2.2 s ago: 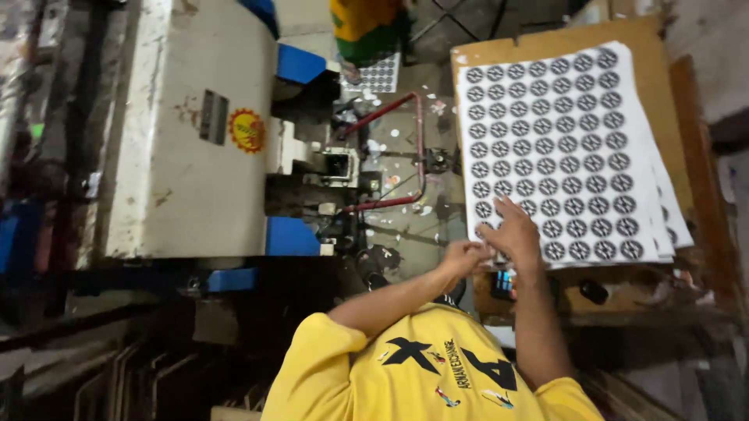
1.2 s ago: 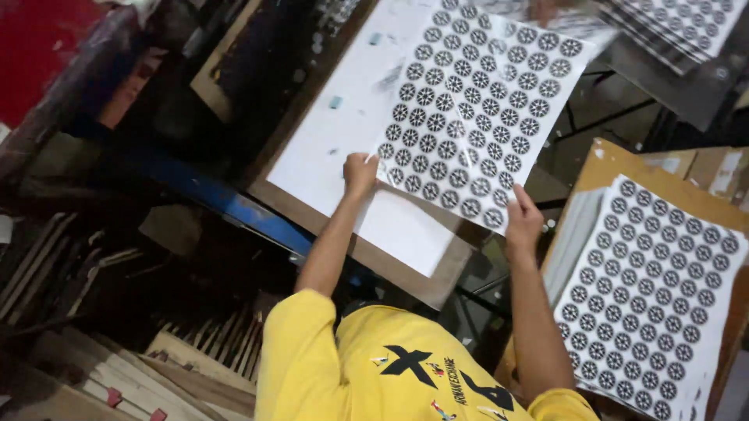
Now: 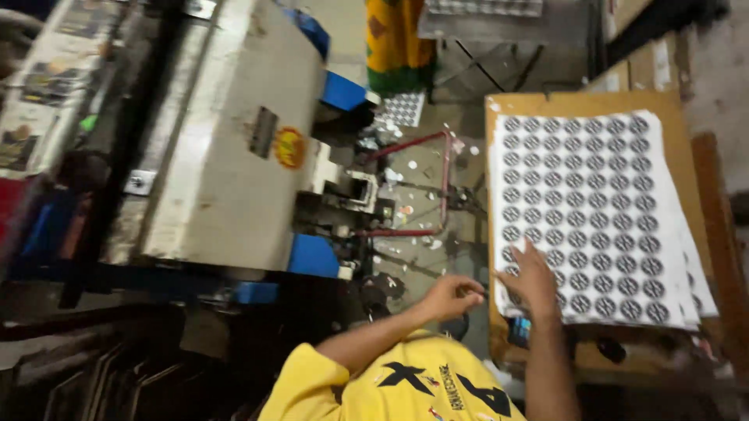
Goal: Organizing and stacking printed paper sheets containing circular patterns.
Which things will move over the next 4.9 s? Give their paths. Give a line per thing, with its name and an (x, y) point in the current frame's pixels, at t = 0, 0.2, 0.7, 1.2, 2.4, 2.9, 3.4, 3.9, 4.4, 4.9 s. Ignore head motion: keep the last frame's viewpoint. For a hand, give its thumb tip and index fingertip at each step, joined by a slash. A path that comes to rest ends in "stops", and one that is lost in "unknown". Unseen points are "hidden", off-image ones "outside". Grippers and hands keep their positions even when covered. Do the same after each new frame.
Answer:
white sheet printed with black wheel circles: (579, 219) (569, 188) (500, 182) (388, 162) hidden hidden (248, 159) (248, 159) hidden hidden
white sheet printed with black wheel circles: hidden hidden (548, 229) (548, 229) (548, 229) (616, 224) (435, 189) (293, 154) (245, 164) (245, 164)
left hand: (477, 296)/(478, 288) (493, 279)/(493, 279) (470, 203)/(468, 191) (328, 228)/(330, 236) (503, 329)/(503, 324) (547, 285)/(552, 289) (409, 236)/(415, 238) (263, 207)/(256, 210) (230, 235)/(236, 232) (507, 312)/(506, 304)
right hand: (496, 275)/(512, 245) (499, 255)/(509, 232) (590, 234)/(609, 221) (457, 214)/(454, 196) (522, 299)/(540, 271) (590, 290)/(607, 272) (540, 277)/(535, 265) (350, 216)/(352, 201) (440, 244)/(443, 224) (520, 290)/(538, 259)

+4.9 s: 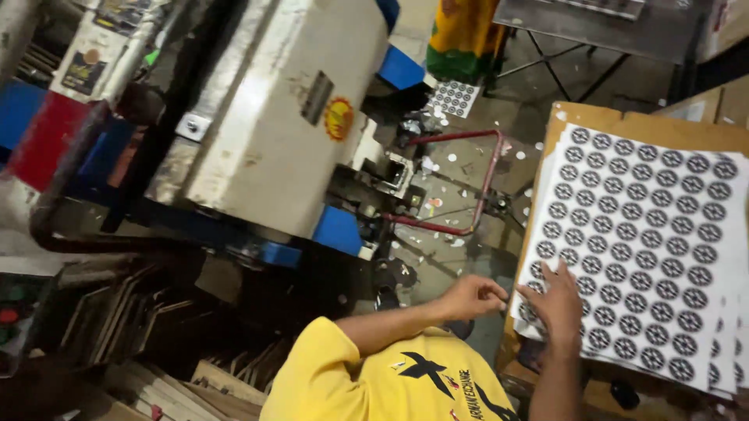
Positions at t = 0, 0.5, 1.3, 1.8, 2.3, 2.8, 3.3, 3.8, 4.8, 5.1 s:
white sheet printed with black wheel circles: (638, 251) (601, 232) (416, 111) (367, 123) hidden hidden hidden hidden hidden hidden
white sheet printed with black wheel circles: hidden hidden (580, 210) (580, 210) (580, 210) (584, 189) (529, 179) (365, 122) hidden hidden
white sheet printed with black wheel circles: hidden hidden hidden hidden hidden hidden (609, 250) (609, 250) (609, 250) (604, 228)
left hand: (501, 305)/(501, 297) (558, 289)/(561, 293) (313, 161)/(311, 167) (284, 165)/(280, 172) (412, 208)/(414, 202) (482, 233)/(483, 235) (461, 201)/(467, 200) (309, 162)/(309, 168) (443, 272)/(446, 268) (512, 300)/(514, 295)
right hand: (519, 288)/(545, 262) (628, 321)/(668, 314) (416, 168)/(421, 149) (416, 179)/(416, 153) (486, 245)/(503, 214) (481, 229)/(490, 212) (574, 254)/(575, 232) (410, 170)/(418, 150) (511, 286)/(543, 257) (518, 273)/(543, 251)

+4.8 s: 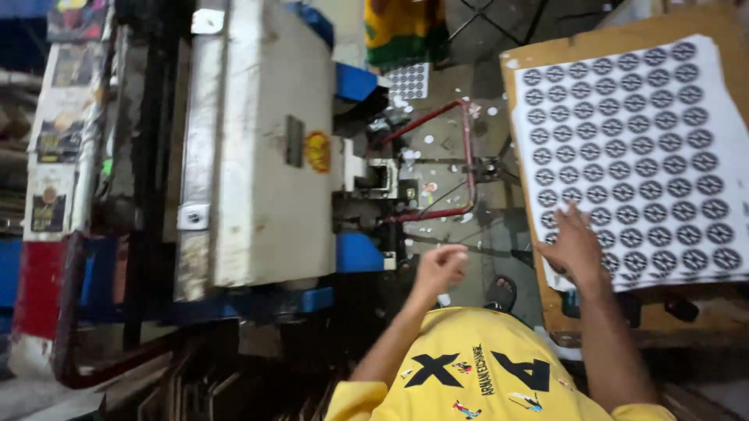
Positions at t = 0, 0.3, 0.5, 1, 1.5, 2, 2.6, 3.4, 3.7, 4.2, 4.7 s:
white sheet printed with black wheel circles: (626, 164) (618, 152) (601, 153) (474, 145) (320, 133) (296, 146) (296, 146) (296, 146) (296, 146) hidden hidden
white sheet printed with black wheel circles: hidden hidden hidden (586, 176) (586, 176) (586, 176) (586, 176) (484, 129) (407, 153) (351, 145) (278, 149)
left hand: (463, 256)/(465, 250) (545, 259)/(545, 253) (575, 227)/(579, 224) (424, 218)/(429, 214) (277, 202)/(273, 205) (246, 199)/(247, 197) (485, 274)/(486, 263) (473, 190)/(468, 166) (350, 204)/(358, 212) (299, 201)/(294, 206) (343, 248)/(353, 245)
right hand: (538, 245)/(563, 205) (541, 229)/(560, 199) (591, 225)/(623, 194) (545, 213)/(538, 195) (374, 185)/(381, 164) (428, 192)/(425, 175) (495, 242)/(508, 213) (566, 213)/(559, 202) (493, 199)/(484, 177) (403, 177)/(400, 157) (595, 256)/(602, 237)

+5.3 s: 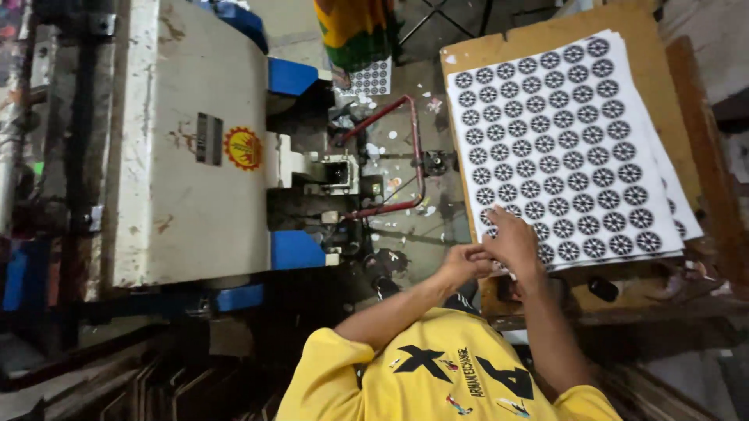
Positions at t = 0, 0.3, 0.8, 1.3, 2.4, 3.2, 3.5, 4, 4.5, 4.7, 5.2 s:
white sheet printed with black wheel circles: (552, 152) (546, 161) (307, 137) (229, 154) hidden (153, 211) (153, 211) hidden hidden hidden hidden
white sheet printed with black wheel circles: hidden hidden (547, 163) (547, 163) (542, 136) (402, 151) (289, 141) (244, 166) hidden hidden hidden
white sheet printed with black wheel circles: hidden hidden hidden hidden hidden (541, 159) (541, 159) (541, 159) (541, 159) (541, 159) (493, 153)
left hand: (491, 260)/(493, 249) (497, 233)/(502, 228) (267, 222)/(276, 224) (207, 214)/(207, 217) (484, 259)/(484, 242) (320, 209)/(328, 207) (233, 222)/(239, 229) (194, 237)/(188, 241) (330, 245)/(336, 244) (418, 244)/(422, 242) (448, 229)/(455, 229)
right hand: (492, 234)/(495, 211) (594, 240)/(623, 222) (421, 187)/(414, 182) (298, 199)/(303, 181) (485, 225)/(484, 199) (465, 188)/(458, 174) (345, 172)/(342, 155) (281, 211)/(274, 196) (460, 245)/(474, 213) (457, 224)/(458, 193) (456, 217)/(455, 189)

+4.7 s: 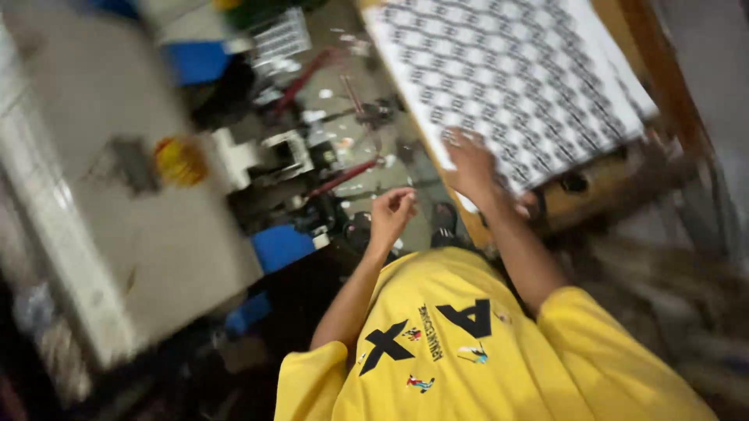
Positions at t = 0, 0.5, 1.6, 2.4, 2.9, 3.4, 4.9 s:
white sheet printed with black wheel circles: (509, 76) (473, 91) (229, 135) hidden hidden (119, 226) hidden
white sheet printed with black wheel circles: hidden hidden (554, 93) (554, 93) (532, 98) (401, 113) hidden
left hand: (410, 197)/(413, 194) (436, 177)/(443, 176) (215, 199)/(216, 210) (435, 225)/(436, 221) (512, 181)/(514, 184) (345, 195)/(347, 189) (489, 231)/(487, 224)
right hand: (446, 170)/(443, 139) (443, 164)/(438, 135) (308, 152)/(302, 139) (486, 204)/(487, 162) (538, 171)/(550, 140) (479, 165)/(465, 160) (505, 196)/(510, 161)

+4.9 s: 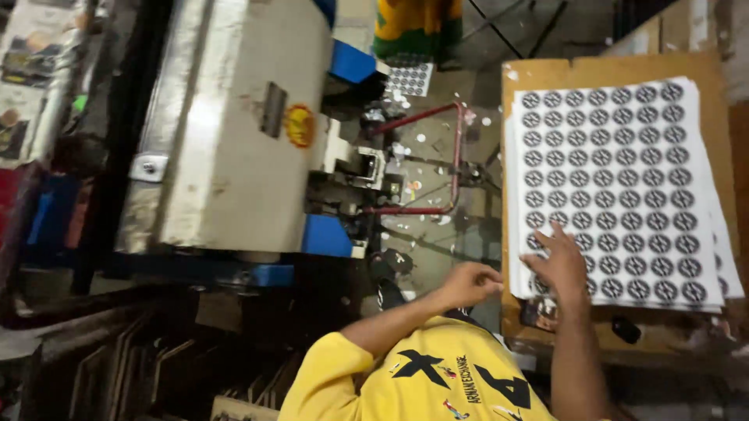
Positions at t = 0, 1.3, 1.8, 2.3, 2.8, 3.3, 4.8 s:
white sheet printed with black wheel circles: (611, 193) (369, 84) (330, 98) hidden hidden hidden hidden
white sheet printed with black wheel circles: hidden (608, 187) (608, 187) (608, 187) (608, 181) (557, 146) hidden
left hand: (498, 284)/(498, 278) (273, 164)/(277, 178) (241, 171)/(231, 177) (367, 208)/(369, 214) (557, 266)/(553, 269) (477, 195)/(483, 178) (441, 224)/(443, 219)
right hand: (524, 262)/(539, 232) (387, 151)/(390, 134) (359, 160)/(350, 146) (523, 259)/(555, 231) (674, 241)/(746, 241) (598, 248)/(605, 237) (519, 241)/(544, 210)

